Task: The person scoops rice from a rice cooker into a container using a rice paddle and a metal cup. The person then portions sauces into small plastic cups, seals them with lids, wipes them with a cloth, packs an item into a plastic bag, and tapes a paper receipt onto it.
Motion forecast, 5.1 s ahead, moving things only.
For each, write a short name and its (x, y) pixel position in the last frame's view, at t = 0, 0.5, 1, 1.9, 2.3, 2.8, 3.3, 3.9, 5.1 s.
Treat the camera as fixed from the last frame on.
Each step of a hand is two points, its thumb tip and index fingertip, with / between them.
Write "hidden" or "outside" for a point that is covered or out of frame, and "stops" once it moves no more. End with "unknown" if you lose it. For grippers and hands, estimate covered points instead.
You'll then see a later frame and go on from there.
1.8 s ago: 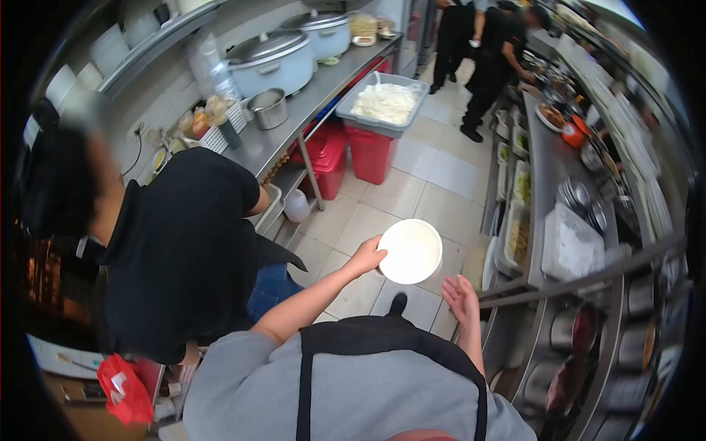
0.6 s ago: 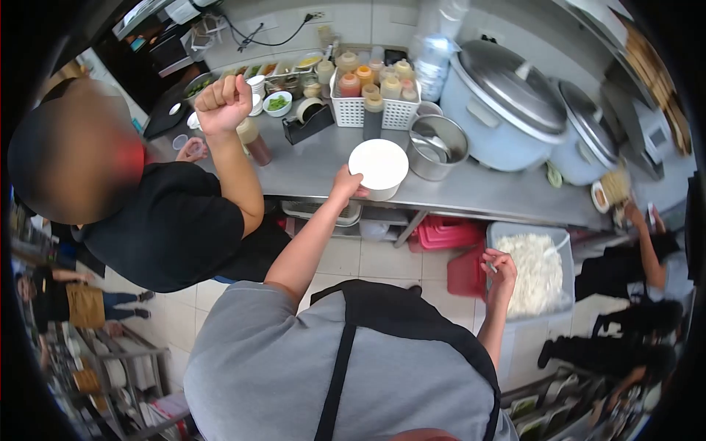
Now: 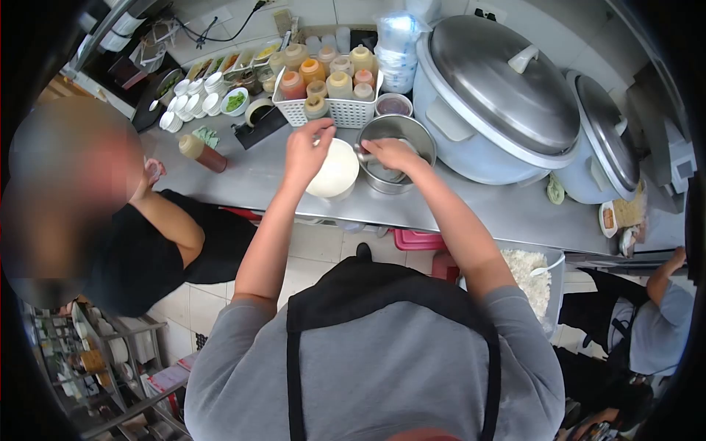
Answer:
small metal cup: (385, 169) (388, 166) (400, 128) (405, 110) (405, 111) (379, 121) (384, 119) (384, 133) (394, 122)
white plastic rice paddle: (365, 151) (404, 141) (410, 146) (439, 57) (399, 63) (405, 148) (492, 126) (508, 54) (605, 81)
large steel rice cooker lid: (504, 83) (504, 83) (504, 83) (504, 83) (504, 83) (504, 83) (504, 83) (519, 89) (604, 117)
left hand: (332, 131)/(330, 124) (381, 152)/(381, 151) (382, 128)/(389, 117) (374, 112)/(376, 102) (376, 116)/(380, 105) (350, 111)/(351, 104) (358, 100)/(356, 97) (357, 124)/(353, 119) (368, 118)/(370, 112)
right hand: (364, 144)/(370, 156) (419, 163)/(419, 157) (424, 160)/(425, 157) (463, 107)/(463, 98) (422, 111)/(424, 109) (430, 173)/(430, 167) (494, 154)/(491, 134) (528, 58)/(522, 50) (621, 102)/(621, 101)

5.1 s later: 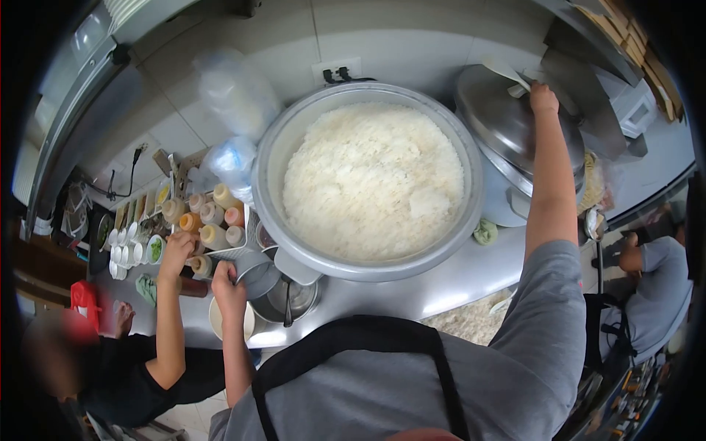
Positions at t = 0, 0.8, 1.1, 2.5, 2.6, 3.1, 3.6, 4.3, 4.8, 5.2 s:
small metal cup: (256, 275) (253, 279) (255, 282) (267, 283) (265, 280) (260, 276) (233, 267) (263, 202) (348, 173) (305, 174)
white plastic rice paddle: (507, 73) (348, 126) (326, 179) (331, 206) (329, 195) (350, 198) (350, 214) (365, 222) (389, 121) (385, 198)
left hand: (234, 278)/(230, 277) (234, 283)/(226, 281) (236, 283)/(229, 284) (250, 287)/(245, 282) (249, 285)/(244, 280) (246, 281)/(238, 264) (214, 287)/(229, 268) (244, 228)/(246, 202) (323, 172)/(333, 169) (279, 181)/(292, 174)
right hand: (535, 88)/(535, 85) (376, 119)/(365, 111) (339, 184)/(341, 181) (350, 197)/(350, 193) (364, 183)/(358, 177) (369, 190)/(372, 189) (366, 213)/(370, 212) (382, 219)/(381, 214) (392, 109)/(391, 104) (404, 192)/(406, 192)

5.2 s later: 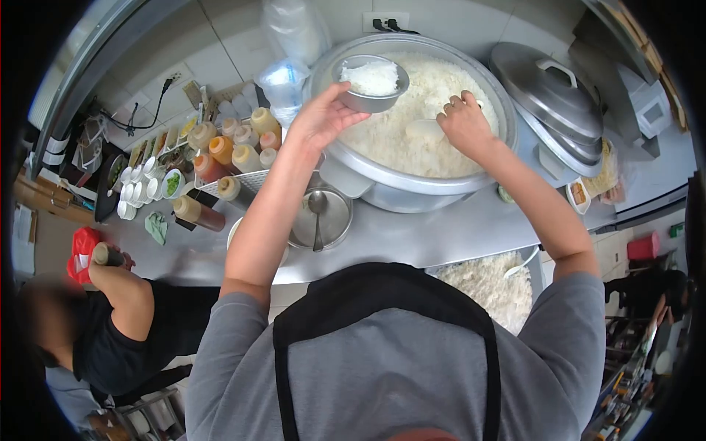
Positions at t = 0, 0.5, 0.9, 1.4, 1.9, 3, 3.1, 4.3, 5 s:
small metal cup: (371, 84) (366, 84) (369, 80) (366, 84) (405, 86) (392, 78) (400, 84) (370, 76) (368, 86)
white plastic rice paddle: (432, 127) (426, 153) (432, 156) (459, 125) (435, 72) (435, 29) (427, 44) (409, 76) (384, 65)
left hand: (348, 83)/(354, 86) (341, 85)/(350, 87) (344, 81)/(354, 82) (351, 85)/(348, 86) (389, 84)/(393, 89) (364, 79)/(375, 81) (371, 85)/(382, 86) (350, 91)/(359, 88) (344, 100)/(349, 97)
right hand: (451, 123)/(452, 125) (442, 154)/(444, 151) (444, 160)/(442, 157) (474, 123)/(473, 126) (462, 83)/(449, 68) (471, 62)/(447, 39) (464, 62)/(442, 42) (427, 105)/(425, 80) (427, 117)/(411, 81)

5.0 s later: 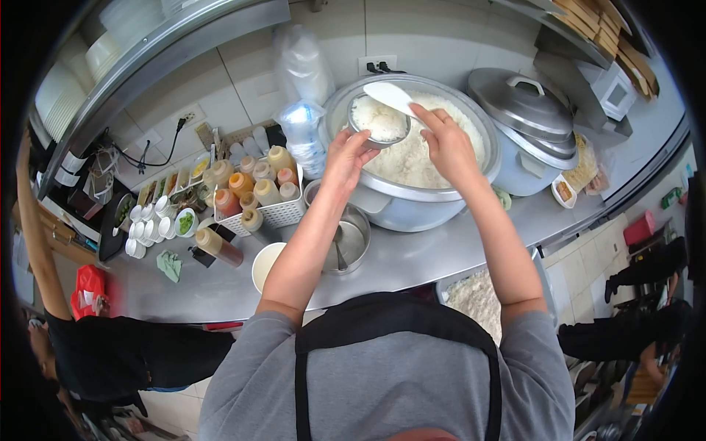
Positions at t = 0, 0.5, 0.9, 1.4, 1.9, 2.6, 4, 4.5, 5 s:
small metal cup: (378, 119) (386, 142) (410, 192) (420, 265) (402, 261) (405, 261) (404, 263) (403, 260) (393, 272)
white plastic rice paddle: (395, 99) (388, 132) (580, 196) (550, 279) (536, 266) (415, 263) (423, 254) (419, 267) (350, 268)
left hand: (364, 130)/(365, 128) (360, 140)/(373, 142) (379, 196)/(392, 196) (407, 267)/(410, 265) (386, 267)/(382, 264) (399, 283)/(407, 264) (390, 270)/(386, 269) (392, 274)/(388, 274) (383, 281)/(384, 281)
right hand: (430, 137)/(416, 110) (449, 147)/(410, 134) (561, 214)/(560, 204) (544, 301)/(544, 292) (531, 283)/(532, 279) (426, 280)/(420, 266) (431, 267)/(426, 253) (422, 275)/(418, 265) (373, 253)/(361, 242)

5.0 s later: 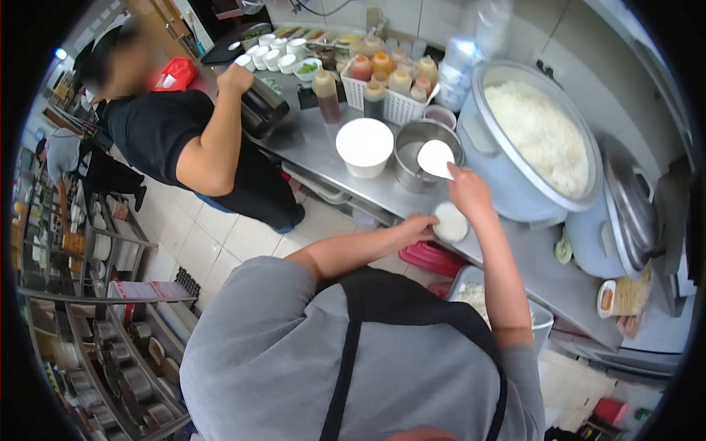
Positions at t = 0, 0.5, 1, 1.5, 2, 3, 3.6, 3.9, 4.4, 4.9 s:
white paper bowl: (365, 147) (365, 147) (365, 147) (365, 147) (365, 147) (366, 144) (324, 184) (268, 270) (247, 368) (184, 303)
small metal cup: (449, 222) (365, 173) (373, 143) (302, 130) (309, 150) (424, 151) (410, 149) (410, 149) hidden hidden
white plastic rice paddle: (439, 161) (412, 148) (403, 139) (412, 146) (412, 146) (412, 146) (412, 146) (412, 146) hidden hidden
round metal cup base disc: hidden hidden hidden (354, 151) (352, 132) hidden hidden hidden hidden hidden
left hand: (437, 220)/(438, 221) (342, 165)/(352, 168) (372, 160)/(370, 139) (299, 141)/(293, 137) (292, 155)/(297, 154) (343, 141)/(330, 139) (299, 199)/(301, 198) (257, 285)/(260, 283) (246, 377)/(247, 375) (186, 317)/(188, 314)
right hand: (455, 180)/(452, 165) (429, 160)/(427, 152) (411, 140)/(413, 131) (359, 160)/(360, 156) (358, 122)/(359, 127) (440, 141)/(442, 138) (392, 184)/(395, 188) (314, 222)/(324, 221) (202, 263)/(204, 261) (154, 227)/(158, 226)

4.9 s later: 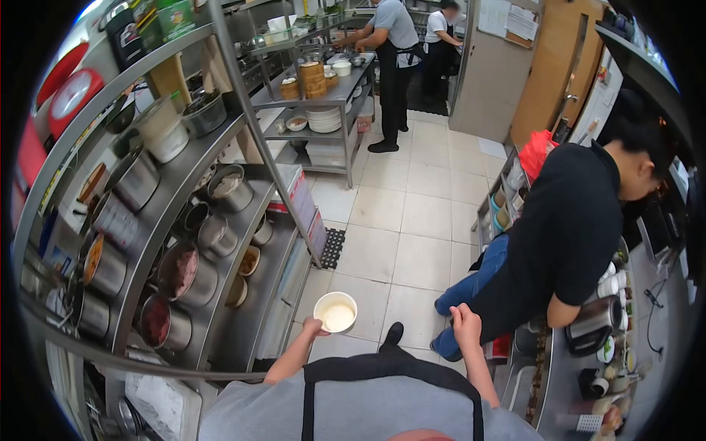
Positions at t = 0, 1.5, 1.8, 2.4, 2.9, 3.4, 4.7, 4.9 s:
white paper bowl: (335, 313) (359, 83) (350, 69) (346, 72) hidden hidden hidden hidden
left hand: (320, 324)/(323, 320) (350, 89)/(350, 91) (345, 74)/(344, 73) (362, 80)/(361, 81) (438, 159)/(440, 159) (453, 237)/(450, 236) (540, 430)/(545, 422) (568, 418)/(576, 400)
right hand: (454, 309)/(456, 314) (438, 120)/(438, 119) (439, 126)/(441, 126) (416, 143)/(421, 146) (379, 227)/(384, 233) (386, 282)/(390, 290) outside outside

